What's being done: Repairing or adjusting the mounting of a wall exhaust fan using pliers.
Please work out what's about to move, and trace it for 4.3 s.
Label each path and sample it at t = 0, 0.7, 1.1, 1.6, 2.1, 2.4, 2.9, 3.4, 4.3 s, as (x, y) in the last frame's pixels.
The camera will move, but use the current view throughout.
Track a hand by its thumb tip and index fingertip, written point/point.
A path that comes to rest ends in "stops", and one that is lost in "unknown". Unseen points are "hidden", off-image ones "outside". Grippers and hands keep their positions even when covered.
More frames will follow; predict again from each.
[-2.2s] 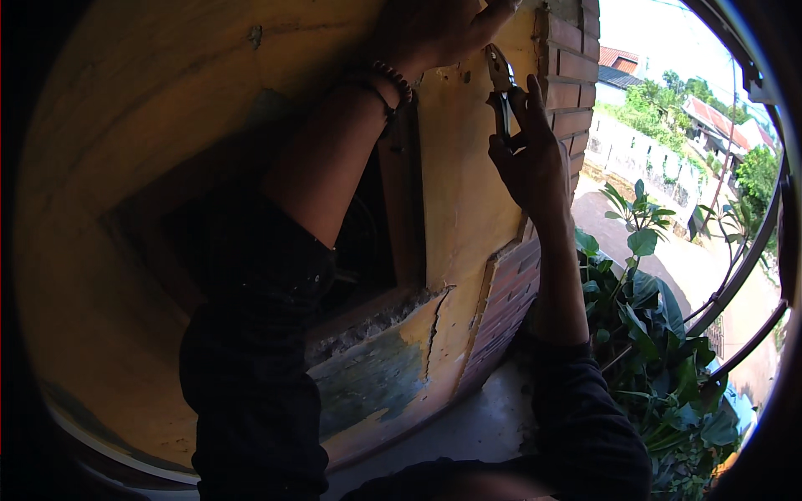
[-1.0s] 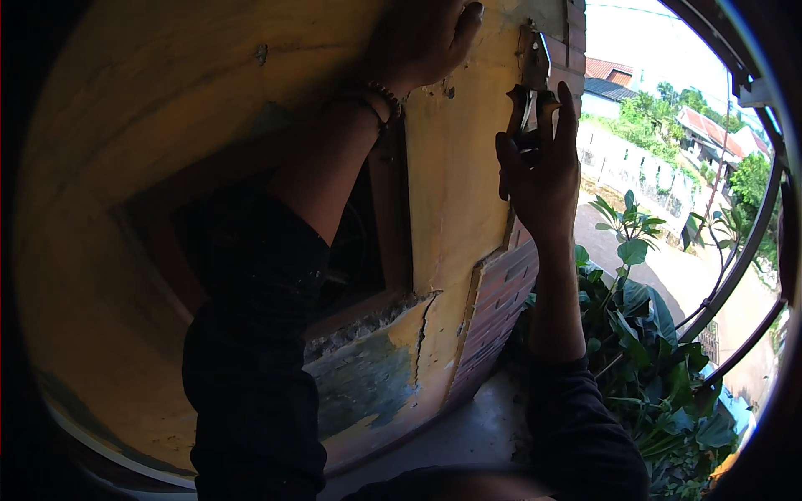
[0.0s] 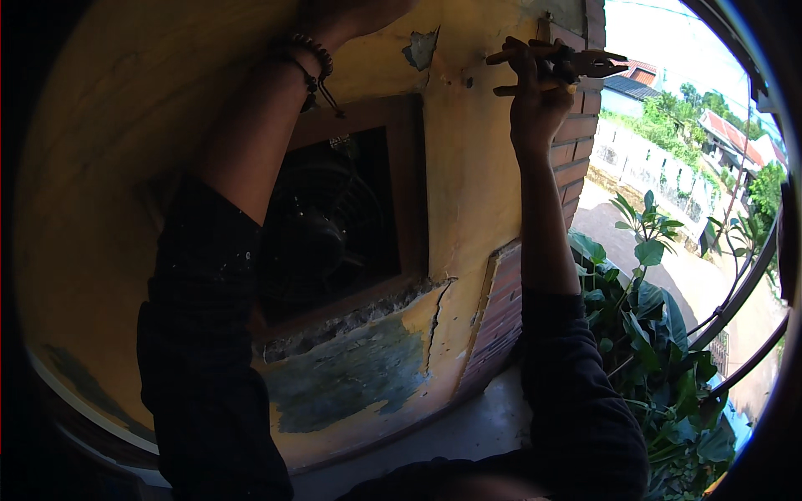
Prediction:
yellow and black handled pliers: (560, 65) (522, 140) (515, 136) (532, 160) (615, 117) (582, 76) (555, 59) (557, 73) (546, 75)
left hand: outside outside (528, 151)/(518, 139) (543, 166)/(541, 139) (444, 59)/(430, 42) outside outside outside (534, 42)/(554, 57)
right hand: (532, 52)/(529, 44) (497, 153)/(496, 163) (505, 174)/(519, 159) (543, 208)/(543, 190) (656, 103)/(641, 103) (627, 58)/(608, 46) (614, 50)/(594, 47) (601, 72)/(581, 67) (557, 72)/(554, 57)

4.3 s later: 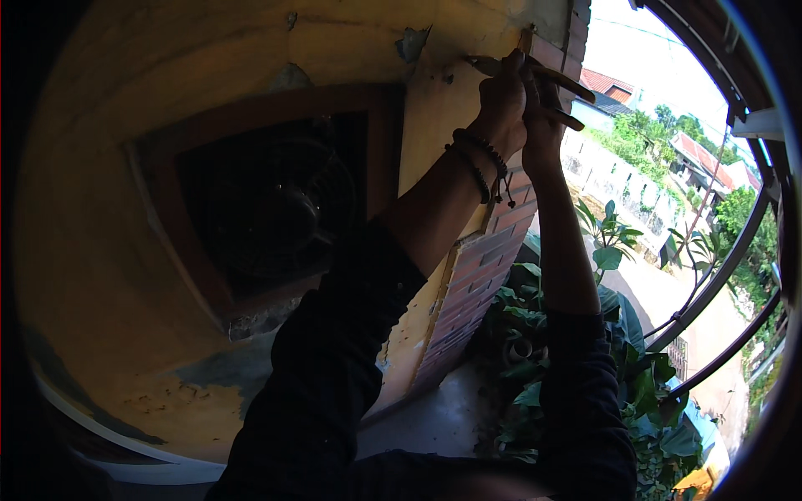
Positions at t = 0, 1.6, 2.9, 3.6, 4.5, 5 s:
yellow and black handled pliers: (524, 81) (560, 142) (518, 130) (494, 105) (512, 98) (517, 88)
left hand: (516, 51)/(533, 66) (576, 137)/(571, 144) (454, 1)/outside unknown
right hand: (534, 79)/(534, 66) (555, 168)/(567, 182) (518, 134)/(498, 147) (495, 102)/(485, 132) (533, 99)/(503, 119) (516, 86)/(493, 121)

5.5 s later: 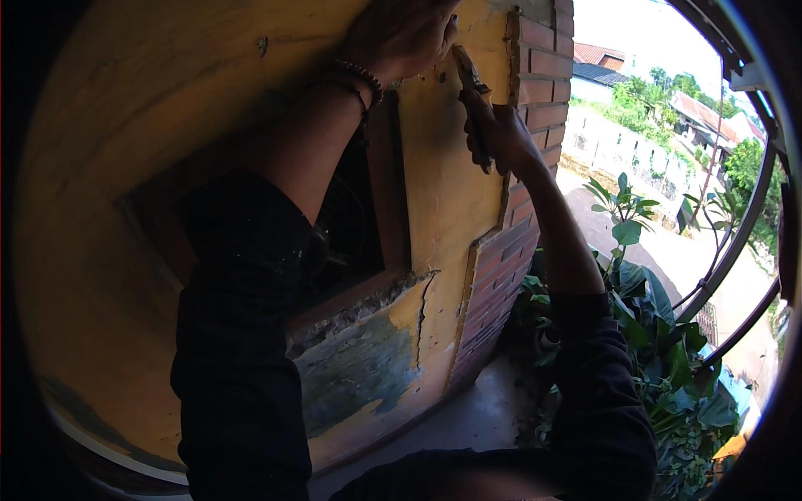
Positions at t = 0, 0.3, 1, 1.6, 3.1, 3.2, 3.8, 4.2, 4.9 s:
yellow and black handled pliers: (475, 100) (478, 99) (471, 100) (499, 76) (541, 73) (544, 69) (544, 56) (531, 55) (541, 63)
left hand: (457, 18)/outside (461, 20)/outside (455, 14)/outside (452, 14)/outside (548, 48)/(575, 79) (557, 43)/(578, 69) (549, 25)/(573, 31) (537, 41)/(547, 51) (554, 57)/(567, 78)
right hand: (480, 86)/(475, 129) (509, 75)/(492, 114) (469, 87)/(473, 126) (491, 78)/(489, 115) (537, 61)/(547, 76) (538, 55)/(552, 71) (552, 55)/(556, 58) (535, 66)/(544, 84) (549, 95)/(550, 102)

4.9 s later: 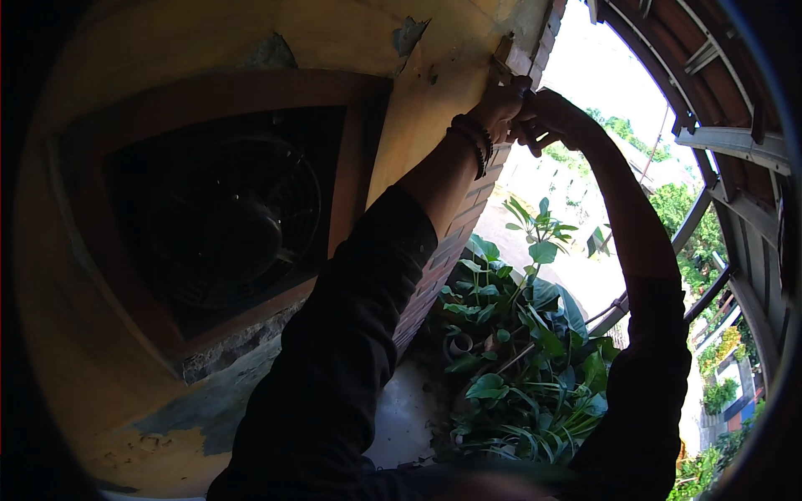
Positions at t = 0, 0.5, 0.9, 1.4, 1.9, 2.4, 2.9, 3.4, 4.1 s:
yellow and black handled pliers: (516, 88) (493, 135) (517, 127) (538, 78) (537, 62) (529, 46) (540, 52) (523, 54) (533, 75)
left hand: (531, 85)/(535, 106) (507, 135)/(493, 139) (487, 77)/(492, 49) (492, 85)/(483, 68) (487, 83)/(481, 63) (535, 35)/(557, 54) (551, 53)/(554, 55) (532, 83)/(534, 82) (543, 96)/(532, 96)
right hand: (517, 117)/(515, 124) (491, 153)/(488, 155) (526, 146)/(516, 147) (536, 92)/(536, 100) (545, 74)/(544, 68) (547, 65)/(552, 55) (551, 80)/(561, 82) (528, 83)/(531, 86) (523, 100)/(524, 101)

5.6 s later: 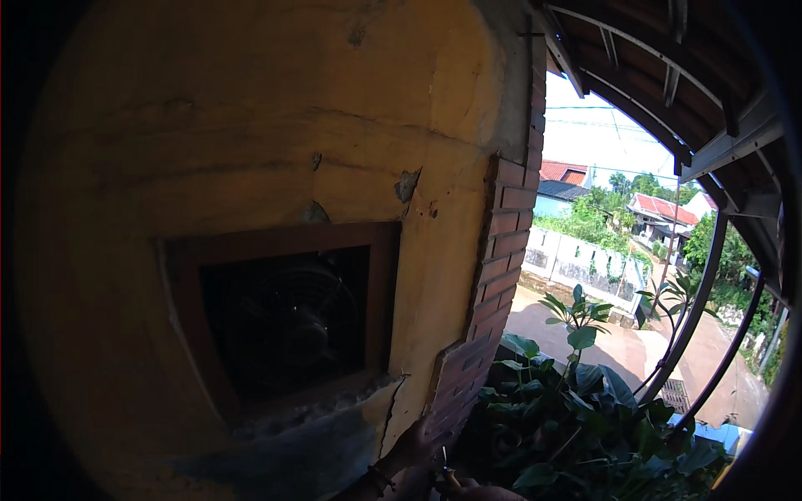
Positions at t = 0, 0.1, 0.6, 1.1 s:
yellow and black handled pliers: (446, 477) (439, 481) (407, 492) (401, 493)
left hand: (450, 435)/(439, 413) (437, 458)/(435, 444) (393, 471)/(400, 469) (393, 497)/(399, 492)
right hand: (440, 491)/(439, 482) (430, 488)/(426, 479) outside outside

